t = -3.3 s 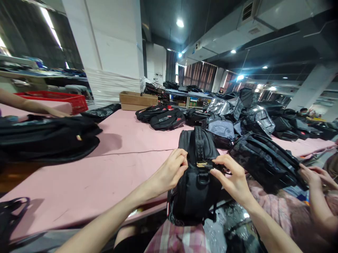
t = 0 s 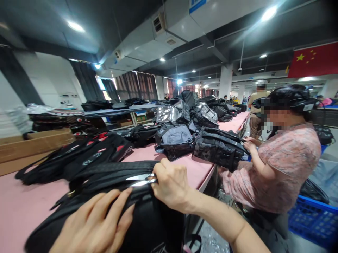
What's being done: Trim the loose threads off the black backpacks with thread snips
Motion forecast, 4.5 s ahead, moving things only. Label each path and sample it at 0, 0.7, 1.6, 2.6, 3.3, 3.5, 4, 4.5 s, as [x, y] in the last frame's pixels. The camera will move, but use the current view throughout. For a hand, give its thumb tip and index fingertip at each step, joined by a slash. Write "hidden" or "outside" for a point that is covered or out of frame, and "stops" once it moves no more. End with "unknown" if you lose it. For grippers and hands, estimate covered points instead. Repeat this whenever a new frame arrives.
black backpack with white-printed straps: [114, 211] [111, 242] [130, 239] hidden [178, 193] [157, 226] outside outside
black thread snips: [145, 180] [141, 158] [140, 160] hidden [183, 177] [166, 192] [144, 213] [148, 216]
left hand: [128, 208]/[132, 188] [131, 218]/[130, 188] [146, 248]/[131, 251] unknown
right hand: [157, 178]/[156, 177] [134, 166]/[137, 168] [132, 170]/[141, 171] unknown

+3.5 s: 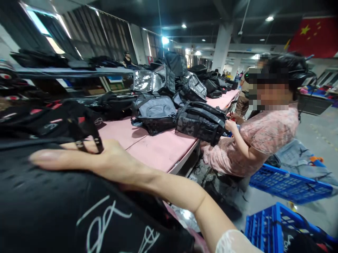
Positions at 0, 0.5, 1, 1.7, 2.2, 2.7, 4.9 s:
black backpack with white-printed straps: [93, 220] outside outside outside [85, 252] [87, 252] [92, 219]
black thread snips: [116, 176] [109, 189] [113, 192] [144, 208] [143, 207] [144, 207] [144, 168]

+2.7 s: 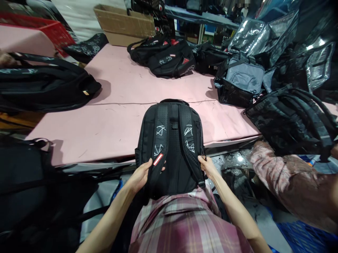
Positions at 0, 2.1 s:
black backpack with white-printed straps: [172, 150] [178, 135]
black thread snips: [203, 155] [212, 127]
left hand: [154, 160]/[162, 160] [199, 99]/[194, 102]
right hand: [198, 156]/[203, 162] [208, 126]/[203, 130]

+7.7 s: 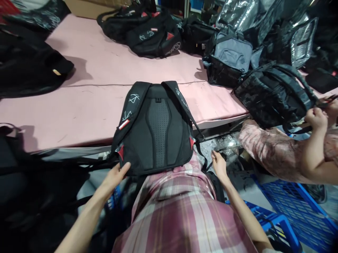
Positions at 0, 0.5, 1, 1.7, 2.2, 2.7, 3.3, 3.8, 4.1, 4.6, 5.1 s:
black backpack with white-printed straps: [157, 131] [155, 131] [156, 128] [158, 134] [161, 134] [158, 129] [172, 130] [173, 130] [174, 131] [174, 133] [178, 135]
black thread snips: [214, 154] [197, 141] [222, 165] [227, 148] [219, 160] [210, 163] [187, 169] [178, 181] [173, 177] [211, 160] [172, 183]
left hand: [129, 163]/[129, 163] [132, 159]/[133, 160] [166, 171]/[164, 166] [211, 163]/[211, 164] [208, 158]/[207, 156] [136, 178]/[138, 184] [156, 162]/[157, 163] [161, 162]/[161, 164] [160, 162]/[160, 163] [161, 163]/[159, 159] [162, 163]/[161, 160]
right hand: [211, 156]/[209, 153] [194, 144]/[194, 140] [219, 166]/[219, 168] [222, 147]/[217, 147] [219, 165]/[218, 160] [206, 163]/[205, 163] [187, 167]/[182, 162] [175, 175]/[172, 177] [174, 173]/[169, 174] [209, 158]/[209, 157] [176, 184]/[169, 182]

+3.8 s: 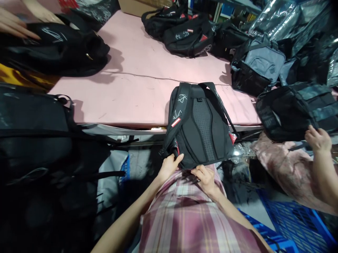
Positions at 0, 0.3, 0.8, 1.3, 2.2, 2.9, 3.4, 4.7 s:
black backpack with white-printed straps: [199, 128] [200, 129] [197, 130] [203, 133] [196, 134] [194, 125] [194, 127] [193, 129]
black thread snips: [198, 177] [194, 172] [229, 164] [192, 178] [217, 151] [202, 100] [205, 110] [202, 117]
left hand: [183, 155]/[180, 158] [181, 155]/[180, 157] [183, 156]/[179, 152] [185, 156]/[181, 154] [184, 152]/[182, 151] [195, 101]/[199, 98] [201, 101]/[198, 98] [191, 119]/[192, 122]
right hand: [196, 171]/[192, 171] [195, 168]/[191, 168] [228, 162]/[227, 161] [195, 179]/[189, 175] [222, 151]/[217, 146] [204, 97]/[200, 98] [206, 108]/[207, 109] [202, 117]/[201, 116]

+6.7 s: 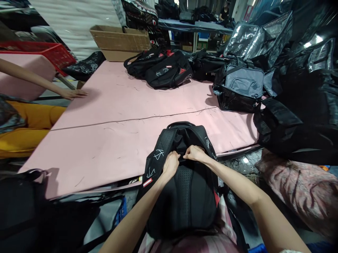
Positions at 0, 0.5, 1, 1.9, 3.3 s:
black thread snips: [184, 157] [197, 156] [199, 160] [202, 152] [197, 139]
left hand: [178, 155]/[179, 158] [176, 151]/[177, 157] [188, 150]/[187, 154] [188, 148]/[187, 151] [180, 147]/[181, 160]
right hand: [184, 158]/[186, 158] [196, 157]/[194, 155] [199, 160]/[194, 159] [198, 152]/[198, 151] [195, 140]/[194, 138]

